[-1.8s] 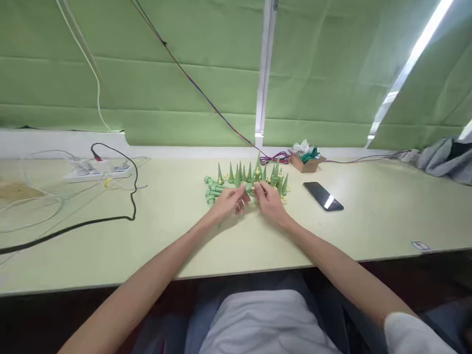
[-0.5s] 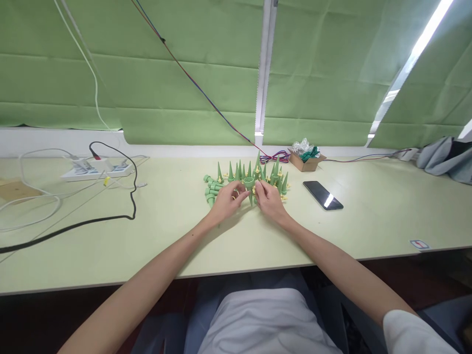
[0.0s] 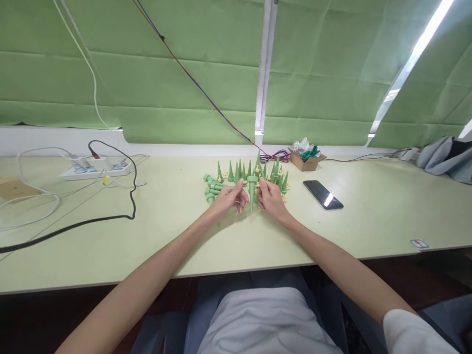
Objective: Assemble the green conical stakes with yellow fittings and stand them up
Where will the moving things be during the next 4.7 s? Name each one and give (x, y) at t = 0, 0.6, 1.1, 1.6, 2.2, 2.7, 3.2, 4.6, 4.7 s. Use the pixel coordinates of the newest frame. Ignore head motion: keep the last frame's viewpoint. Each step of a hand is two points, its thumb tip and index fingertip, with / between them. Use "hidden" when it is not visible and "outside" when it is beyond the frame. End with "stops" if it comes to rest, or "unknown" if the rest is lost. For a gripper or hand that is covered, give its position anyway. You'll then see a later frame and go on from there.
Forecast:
left hand: (246, 179)/(247, 203) (242, 178)/(251, 208) (244, 180)/(251, 205) (253, 192)/(248, 200) (250, 196)/(249, 193) (247, 182)/(243, 199) (248, 183)/(248, 203) (251, 189)/(248, 197) (248, 186)/(248, 197)
right hand: (259, 177)/(261, 193) (255, 183)/(258, 196) (254, 184)/(258, 197) (254, 183)/(261, 196) (255, 183)/(262, 196) (258, 181)/(261, 194) (252, 186)/(255, 196) stops

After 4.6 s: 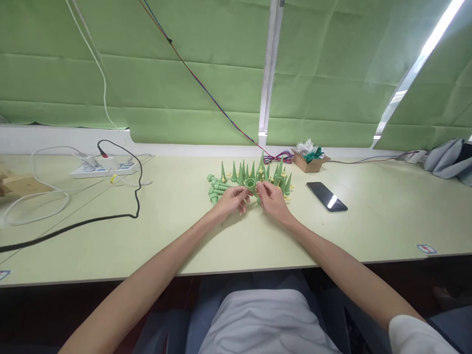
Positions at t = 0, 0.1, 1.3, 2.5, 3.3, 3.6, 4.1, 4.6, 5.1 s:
green conical stake: (251, 185) (251, 185) (252, 193) (255, 186) (254, 194) (255, 195) (253, 191) (254, 186) (251, 191)

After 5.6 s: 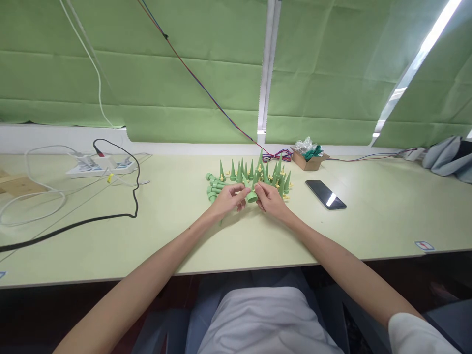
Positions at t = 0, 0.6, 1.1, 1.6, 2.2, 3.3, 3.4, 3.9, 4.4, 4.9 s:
left hand: (253, 190)/(246, 198) (255, 196)/(246, 201) (254, 191)/(252, 185) (254, 189)/(249, 200) (257, 197)/(245, 199) (253, 184)/(253, 196) stops

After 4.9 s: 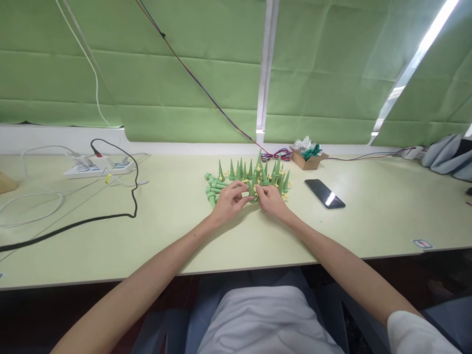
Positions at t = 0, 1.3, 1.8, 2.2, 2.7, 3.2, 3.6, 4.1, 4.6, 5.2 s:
left hand: (253, 197)/(250, 198) (255, 194)/(246, 197) (254, 197)/(250, 193) (250, 194)/(251, 188) (248, 180)/(250, 197) (250, 185)/(252, 194) (253, 188)/(246, 197) (255, 193)/(250, 197) (254, 194)/(252, 192) (250, 183)/(249, 194)

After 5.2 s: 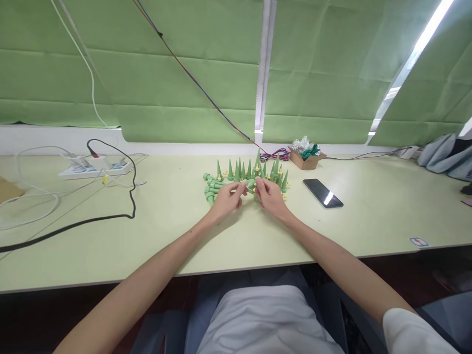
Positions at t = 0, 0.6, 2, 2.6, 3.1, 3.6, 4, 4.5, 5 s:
left hand: (248, 183)/(247, 194) (253, 188)/(250, 197) (253, 194)/(249, 187) (250, 183)/(252, 196) (250, 186)/(250, 195) (253, 194)/(246, 200) (254, 196)/(246, 201) (253, 199)/(241, 208) (253, 199)/(245, 207)
right hand: (256, 178)/(259, 194) (254, 183)/(258, 196) (254, 179)/(261, 199) (255, 180)/(256, 195) (254, 183)/(256, 196) (252, 185)/(256, 198) (251, 185)/(260, 201) stops

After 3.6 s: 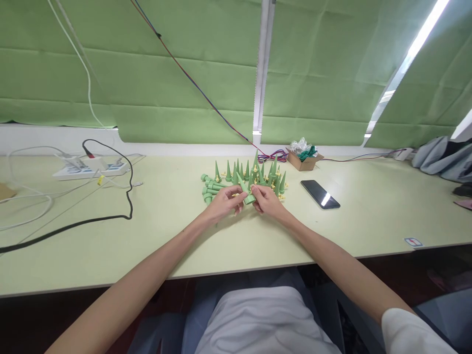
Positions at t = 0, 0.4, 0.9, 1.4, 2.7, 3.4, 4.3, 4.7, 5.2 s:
right hand: (250, 186)/(255, 199) (249, 186)/(258, 202) (248, 186)/(262, 206) (249, 188)/(261, 204) (251, 187)/(259, 201) (251, 186)/(261, 200) (241, 197)/(256, 206) (240, 200)/(252, 208) (238, 200)/(252, 208)

